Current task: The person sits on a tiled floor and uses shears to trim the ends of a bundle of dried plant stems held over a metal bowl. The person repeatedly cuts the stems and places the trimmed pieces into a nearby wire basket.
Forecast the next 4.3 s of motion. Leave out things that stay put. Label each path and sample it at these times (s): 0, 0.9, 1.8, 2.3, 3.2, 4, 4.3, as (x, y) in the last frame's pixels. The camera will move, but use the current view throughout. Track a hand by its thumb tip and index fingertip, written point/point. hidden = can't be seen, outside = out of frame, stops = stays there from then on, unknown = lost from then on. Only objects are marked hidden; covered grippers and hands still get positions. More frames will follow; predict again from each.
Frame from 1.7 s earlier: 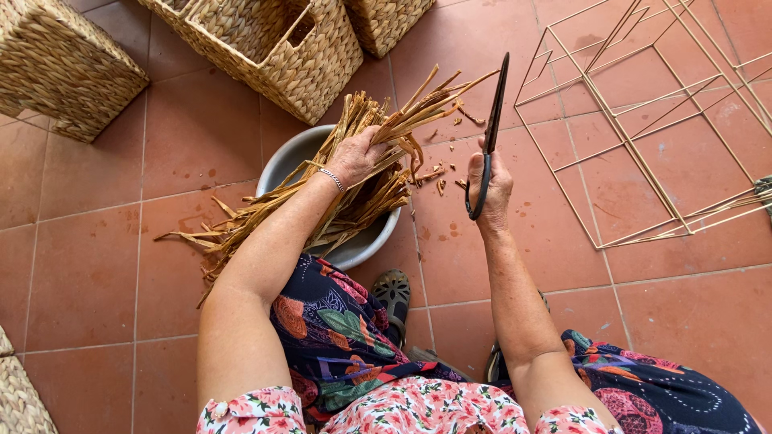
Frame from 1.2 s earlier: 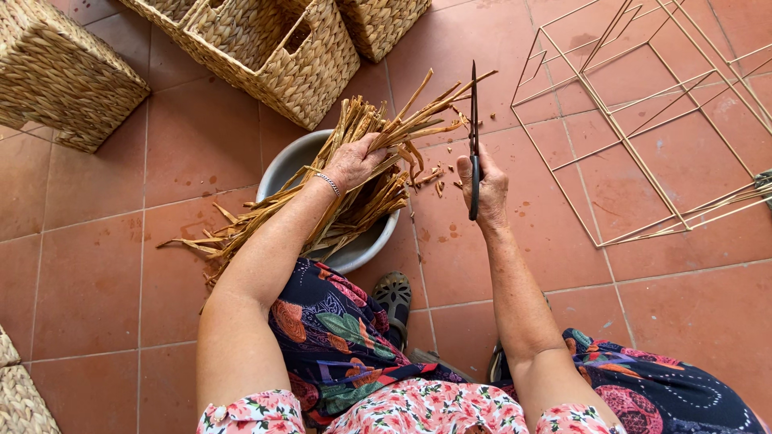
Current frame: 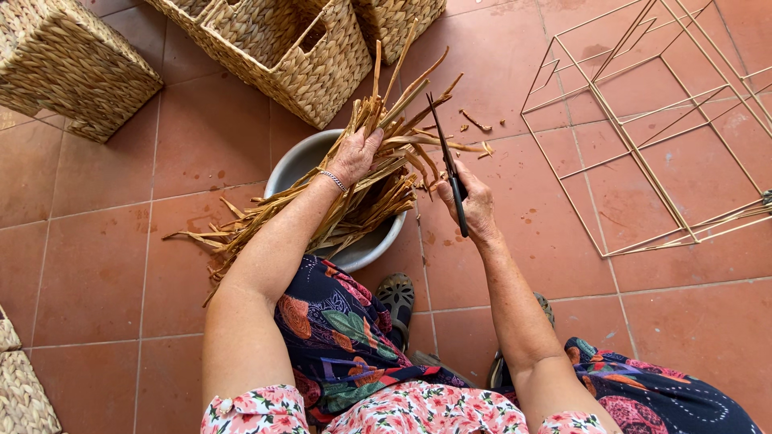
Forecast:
black metal shears: (450, 169) (465, 165) (450, 170) (435, 181) (446, 180) (455, 173) (444, 175)
small bundle of dried stems: (367, 139) (376, 144) (350, 139) (354, 140) (360, 142) (339, 129) (343, 133)
left hand: (382, 129)/(383, 137) (391, 146)/(395, 142) (375, 141)/(372, 132) (382, 145)/(383, 125) (385, 151)/(385, 136) (364, 131)/(364, 124) (368, 138)/(366, 132)
right hand: (437, 182)/(451, 158) (457, 176)/(462, 153) (451, 180)/(442, 168) (445, 188)/(424, 181) (480, 172)/(425, 182) (467, 174)/(441, 171) (458, 176)/(430, 175)

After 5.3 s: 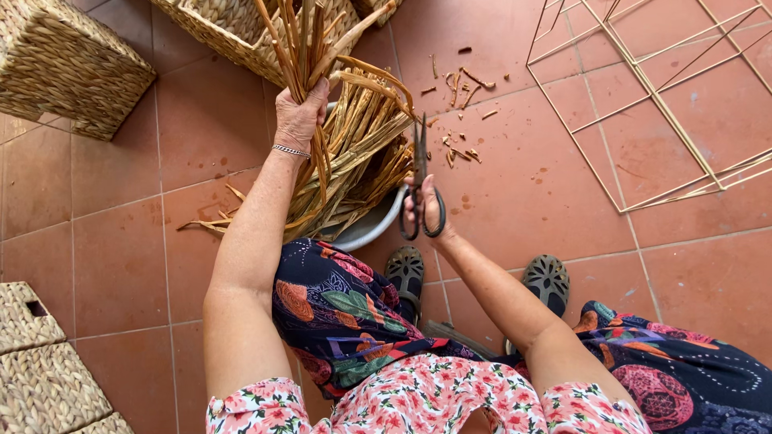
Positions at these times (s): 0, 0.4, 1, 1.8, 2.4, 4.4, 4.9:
black metal shears: (420, 178) (419, 175) (427, 167) (432, 180) (424, 180) (338, 209) (338, 209)
small bundle of dried stems: (308, 99) (309, 106) (309, 104) (295, 104) (296, 106) (419, 76) (613, 52)
left hand: (325, 80)/(328, 88) (327, 88)/(331, 95) (329, 91)/(332, 98) (312, 82)/(316, 87) (312, 88)/(316, 93) (383, 148)/(375, 70) (538, 183)/(564, 136)
right hand: (433, 175)/(407, 180) (437, 170)/(401, 177) (447, 163)/(407, 167) (438, 177)/(415, 183) (439, 172)/(406, 184) outside unknown

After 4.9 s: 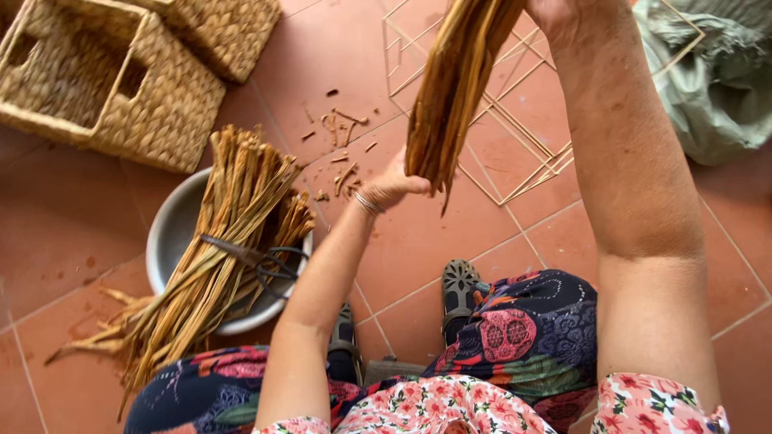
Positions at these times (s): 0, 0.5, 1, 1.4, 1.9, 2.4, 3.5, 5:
black metal shears: (253, 258) (253, 258) (253, 258) (253, 258) (253, 258) (253, 258) (271, 249) (346, 193)
small bundle of dried stems: (456, 72) (590, 37) (570, 67) (567, 67) (570, 66) (549, 96) stops
large bundle of dried stems: (217, 247) (217, 247) (217, 247) (217, 247) (217, 247) (217, 247) (217, 247) (235, 235)
left hand: (427, 187)/(438, 145) (545, 95)/(531, 64) (510, 116)/(506, 102) (498, 121)/(492, 126) (473, 103)/(465, 105) (424, 97)/(413, 86) (203, 174)/(210, 174) (335, 163)/(335, 165)

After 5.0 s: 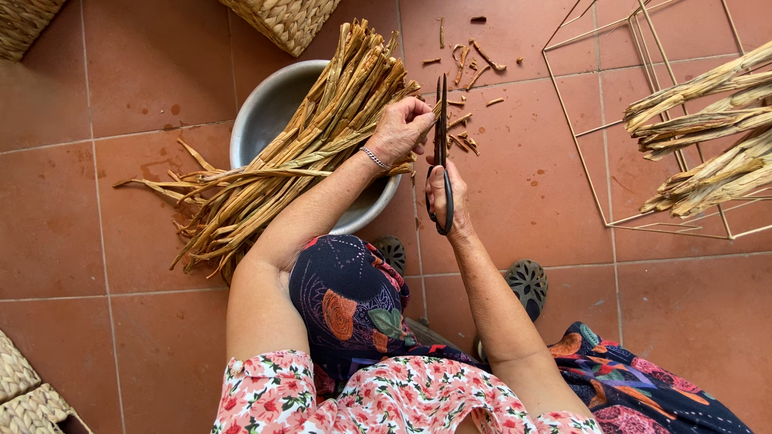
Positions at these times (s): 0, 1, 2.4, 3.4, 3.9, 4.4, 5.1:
left hand: (433, 115)/(431, 117) (429, 117)/(429, 118) (408, 105)/(406, 101) (414, 117)/(416, 119) (387, 116)/(381, 107) (401, 124)/(394, 114) (420, 123)/(418, 124)
right hand: (438, 165)/(429, 160) (430, 171)/(431, 166) (432, 170)/(425, 168) (435, 166)/(430, 173) (436, 166)/(430, 170) (427, 164)/(425, 160) (421, 168)/(421, 174)

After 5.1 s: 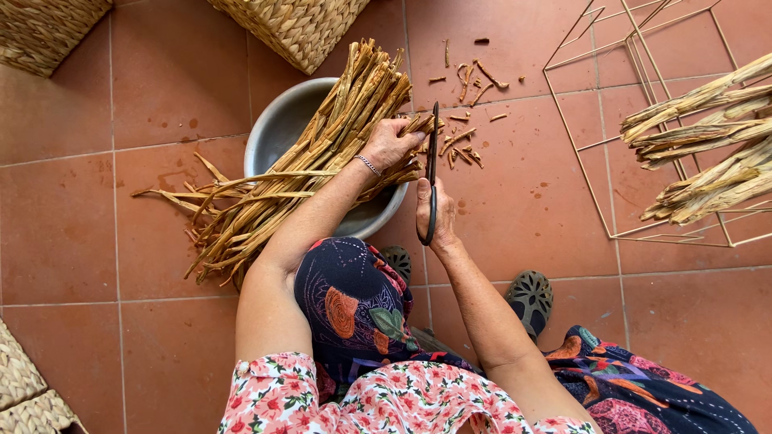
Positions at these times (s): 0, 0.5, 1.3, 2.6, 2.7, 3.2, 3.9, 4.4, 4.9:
black metal shears: (431, 174) (446, 166) (429, 163) (445, 165) (445, 165) (424, 159) (424, 161) (429, 164) (443, 158)
left hand: (423, 136)/(421, 137) (383, 100)/(376, 98) (406, 134)/(403, 130) (374, 90)/(361, 87) (374, 91)/(363, 86) (388, 112)/(382, 100) (410, 125)/(408, 112) (412, 124)/(409, 127) (377, 90)/(365, 84)
right hand: (424, 180)/(424, 186) (438, 171)/(433, 170) (421, 171)/(423, 164) (436, 171)/(431, 170) (434, 173)/(430, 171) (417, 172)/(418, 163) (415, 173)/(419, 158) (418, 173)/(423, 176) (431, 168)/(432, 169)

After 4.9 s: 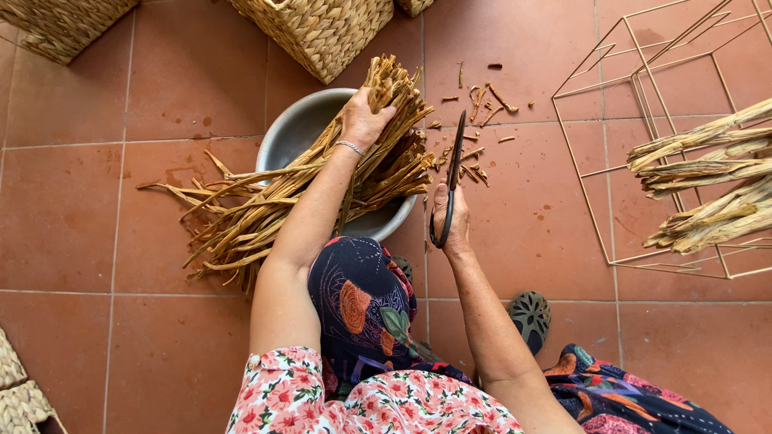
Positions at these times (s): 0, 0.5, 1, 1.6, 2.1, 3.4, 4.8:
black metal shears: (452, 178) (441, 178) (436, 178) (460, 181) (449, 180) (437, 181) (435, 175)
left hand: (392, 108)/(381, 101) (403, 114)/(399, 107) (423, 142)/(422, 142) (386, 108)/(381, 99) (413, 128)/(407, 120) (425, 147)/(426, 141) (423, 141)/(421, 136)

